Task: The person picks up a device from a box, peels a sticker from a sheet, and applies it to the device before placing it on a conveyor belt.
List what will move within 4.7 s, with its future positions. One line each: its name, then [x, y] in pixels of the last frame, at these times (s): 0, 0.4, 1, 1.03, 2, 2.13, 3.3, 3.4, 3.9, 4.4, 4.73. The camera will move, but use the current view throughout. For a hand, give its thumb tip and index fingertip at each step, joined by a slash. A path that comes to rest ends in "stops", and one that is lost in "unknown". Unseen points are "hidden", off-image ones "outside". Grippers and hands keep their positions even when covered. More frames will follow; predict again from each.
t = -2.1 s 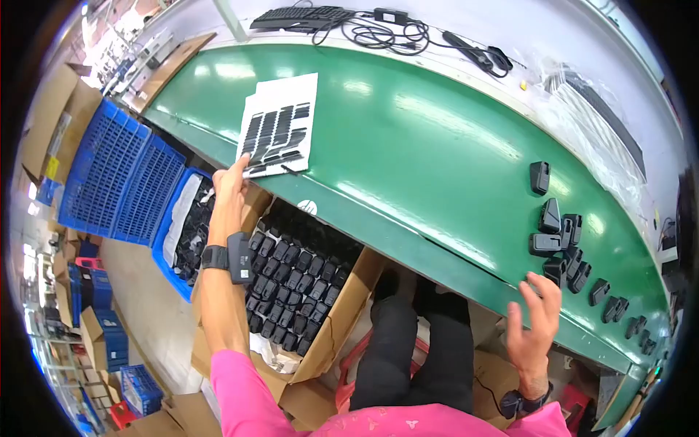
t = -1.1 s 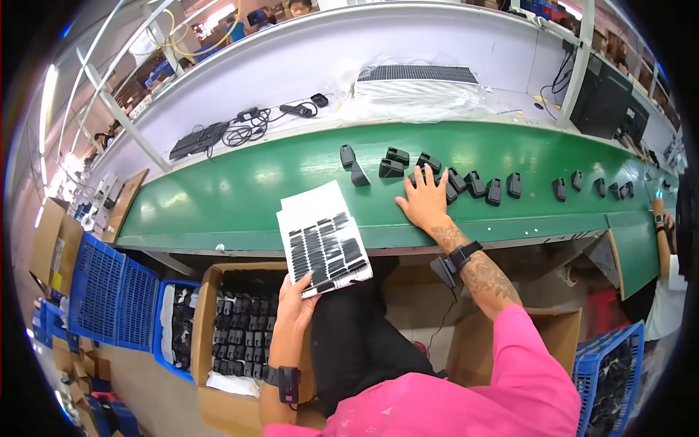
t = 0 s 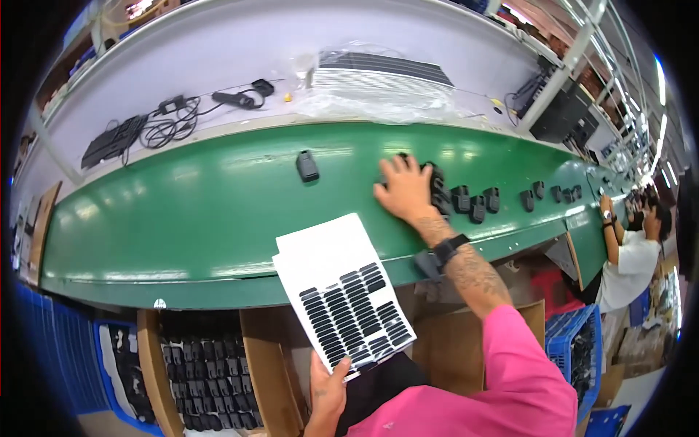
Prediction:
white sheets of black stickers: [343, 295] [330, 301] [341, 297] [341, 297] [350, 318] [348, 333] [350, 322] stops
black charger dock with grey base: [307, 166] [295, 163] [357, 354] [350, 368] [348, 344] [354, 364] [383, 388] stops
black charger dock with grey base: [388, 175] [413, 166] stops
black charger dock with grey base: [406, 184] [424, 187] stops
black charger dock with grey base: [404, 163] [436, 161] stops
black charger dock with grey base: [433, 190] [441, 205] stops
black oblong sticker: hidden hidden hidden hidden [384, 299] [386, 315] [382, 383] stops
left hand: [350, 361]/[334, 339] [338, 362]/[330, 351] [366, 369]/[317, 340] [363, 366]/[325, 337] [357, 340]/[344, 325] [363, 362]/[353, 347] [395, 390]/[382, 369] [394, 389]/[382, 369] stops
right hand: [383, 187]/[389, 162] [298, 174]/[306, 146] [380, 349]/[354, 328] [376, 352]/[353, 331] [393, 295]/[393, 293] [401, 314]/[400, 314] [396, 381]/[400, 378] [397, 381]/[400, 377] [397, 379]/[400, 376] [396, 378]/[400, 377] [395, 371]/[405, 369]

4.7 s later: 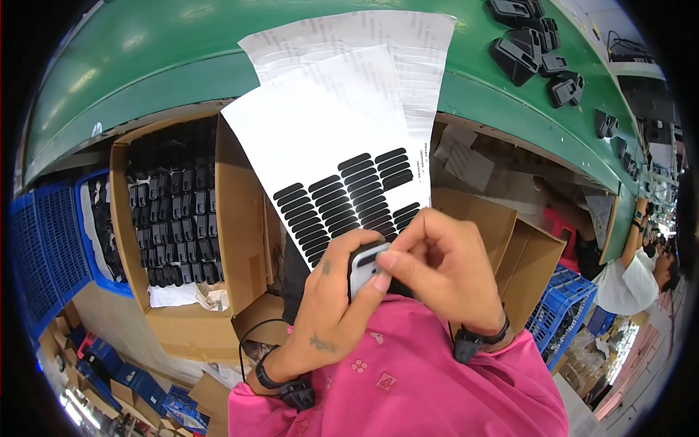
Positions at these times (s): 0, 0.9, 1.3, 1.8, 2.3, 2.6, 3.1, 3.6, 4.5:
white sheets of black stickers: [339, 144] [339, 144] [339, 144] [339, 144] [339, 144] [339, 144] [363, 158] [367, 163] [378, 181]
black charger dock with grey base: [368, 270] [360, 249] [360, 252] [367, 258] [353, 263] [368, 282] [317, 278] [352, 263] [365, 270]
black oblong sticker: [369, 259] [359, 245] [359, 249] [365, 250] [345, 240] hidden hidden hidden hidden
left hand: [384, 275]/[375, 238] [359, 256]/[354, 213] [361, 258]/[357, 216] [363, 263]/[367, 223] [335, 251]/[357, 218] [342, 292]/[348, 238] [333, 293]/[315, 224] [361, 276]/[349, 228] [380, 274]/[379, 236]
right hand: [395, 253]/[412, 257] [383, 246]/[388, 230] [386, 253]/[393, 250] [393, 250]/[403, 247] [407, 240]/[417, 240] [385, 299]/[385, 268] [373, 201]/[364, 177] [408, 235]/[413, 229] [430, 209]/[418, 198]

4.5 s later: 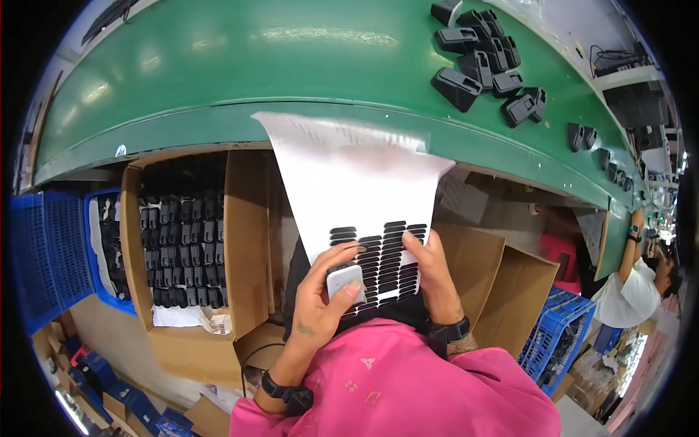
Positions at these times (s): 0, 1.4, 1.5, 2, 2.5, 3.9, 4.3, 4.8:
white sheets of black stickers: [360, 213] [341, 241] [341, 232] stops
black charger dock with grey base: [345, 284] [352, 296] [369, 288] [360, 276] [347, 282] [345, 277] [338, 275] [338, 274]
black oblong sticker: hidden [381, 265] [399, 259] [381, 268] [355, 280] [347, 274] [341, 274] [341, 275]
left hand: [357, 287]/[357, 256] [364, 304]/[379, 271] [377, 297]/[391, 265] [373, 290]/[370, 254] [358, 294]/[354, 254] [347, 287]/[349, 254] [337, 286]/[341, 250] [338, 289]/[340, 247]
right hand: [407, 235]/[398, 227] [395, 263]/[395, 264] [410, 259]/[410, 263] [453, 227]/[451, 234] [373, 278]/[376, 274] [365, 271]/[372, 269] [359, 270]/[366, 270] [357, 268]/[366, 267]

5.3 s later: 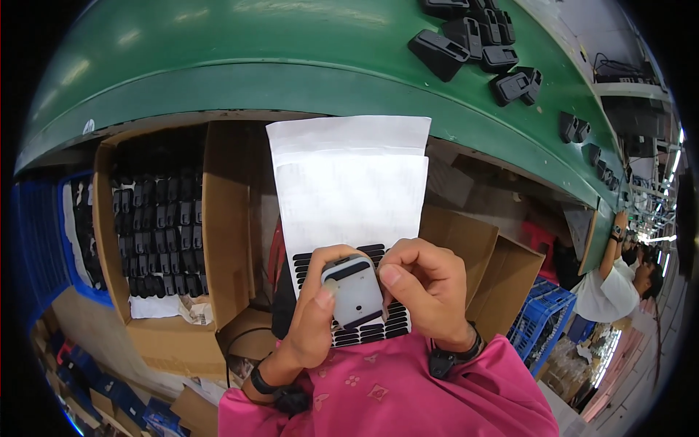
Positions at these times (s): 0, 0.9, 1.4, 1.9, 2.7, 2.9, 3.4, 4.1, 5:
white sheets of black stickers: [349, 222] [349, 222] [349, 222] [349, 222] [354, 230] [361, 231] [353, 214] [359, 266] [359, 266]
black charger dock with grey base: [354, 291] [209, 299] hidden hidden hidden hidden hidden hidden hidden
black charger dock with grey base: [438, 54] [438, 54] [438, 54] [419, 41] [339, 231] [346, 228] [312, 229] [372, 346] [396, 350]
black oblong sticker: hidden hidden hidden hidden hidden hidden hidden [388, 349] [402, 353]
left hand: [329, 284]/[358, 255] [217, 305]/[206, 303] [222, 297]/[212, 286] [177, 261]/[172, 254] [352, 258]/[332, 185] [357, 256]/[338, 190] [317, 219]/[314, 197] [375, 351]/[376, 303] [403, 363]/[404, 320]
right hand: [382, 274]/[383, 277] [470, 214]/[463, 220] [464, 219]/[460, 225] [424, 64]/[451, 49] [379, 259]/[392, 233] [380, 260]/[388, 250] [361, 260]/[369, 257] [415, 351]/[420, 342] [426, 352]/[435, 345]

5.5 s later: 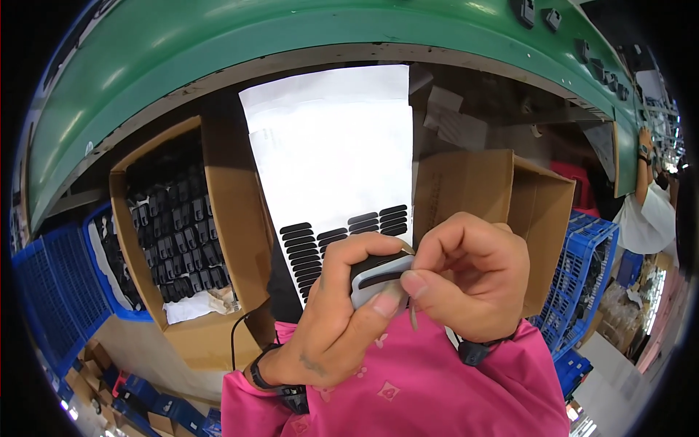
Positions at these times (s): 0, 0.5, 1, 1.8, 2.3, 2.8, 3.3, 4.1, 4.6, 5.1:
white sheets of black stickers: [336, 188] [336, 188] [336, 188] [336, 188] [344, 200] [338, 213] [339, 194] stops
black charger dock with grey base: [380, 279] [376, 280] [379, 278] [362, 310] [277, 264] [263, 271] [336, 301] [346, 293] [344, 291] [336, 296]
black oblong sticker: [381, 279] [376, 281] [378, 277] [311, 287] [284, 290] [275, 296] hidden hidden hidden hidden
black oblong sticker: hidden hidden hidden hidden [332, 221] [332, 235] [344, 321] [344, 300] [340, 297] [333, 297]
left hand: [393, 294]/[385, 240] [389, 297]/[381, 242] [387, 290]/[381, 241] [380, 327]/[374, 267] [261, 259]/[287, 230] [252, 272]/[264, 234] [352, 317]/[335, 256] [367, 311]/[344, 252] [364, 308]/[341, 252] [330, 321]/[333, 251]
right hand: [409, 276]/[427, 269] [404, 276]/[420, 269] [407, 270]/[427, 265] [386, 318]/[381, 285] [329, 240]/[321, 214] [329, 236]/[331, 232] [376, 324]/[384, 303] [373, 302]/[381, 285] [365, 297]/[375, 281] [364, 297]/[370, 287]

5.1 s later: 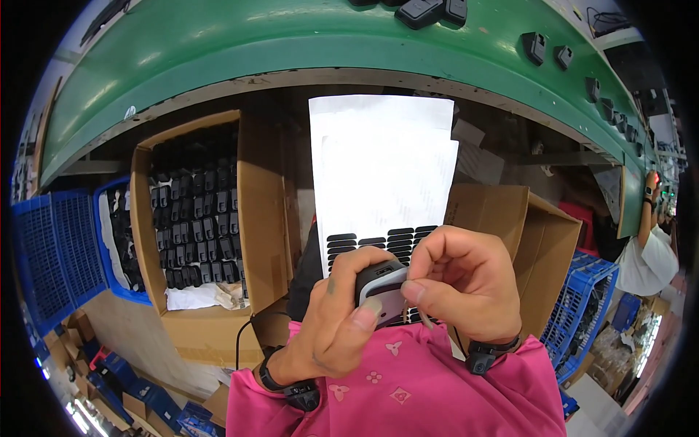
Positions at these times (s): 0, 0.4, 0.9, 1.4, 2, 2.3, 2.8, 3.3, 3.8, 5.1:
white sheets of black stickers: [382, 203] [382, 203] [382, 203] [382, 203] [382, 203] [382, 203] [382, 203] [382, 203] [382, 203] [365, 205]
black charger dock with grey base: [381, 290] [377, 291] [374, 286] [368, 287] [353, 286] [224, 228] [239, 290] hidden hidden hidden
black charger dock with grey base: [421, 10] [421, 10] [421, 10] [421, 10] [421, 10] [421, 10] [421, 10] [421, 10] outside [409, 147]
black oblong sticker: [383, 288] [379, 286] [375, 280] [367, 269] [354, 268] hidden hidden hidden hidden hidden
left hand: [376, 311]/[381, 251] [371, 309]/[379, 251] [367, 305]/[372, 247] [353, 288]/[368, 244] [362, 275]/[369, 246] [217, 232]/[217, 220] [248, 297]/[233, 291] [250, 288]/[238, 281] [252, 181]/[249, 180] [391, 163]/[384, 142]
right hand: [412, 289]/[417, 281] [404, 286]/[412, 279] [397, 280]/[408, 272] [393, 269]/[405, 262] [390, 262]/[391, 253] [432, 214]/[428, 220] [474, 203]/[471, 206] [466, 213]/[463, 216] [375, 19]/[414, 10] [421, 246]/[429, 216]

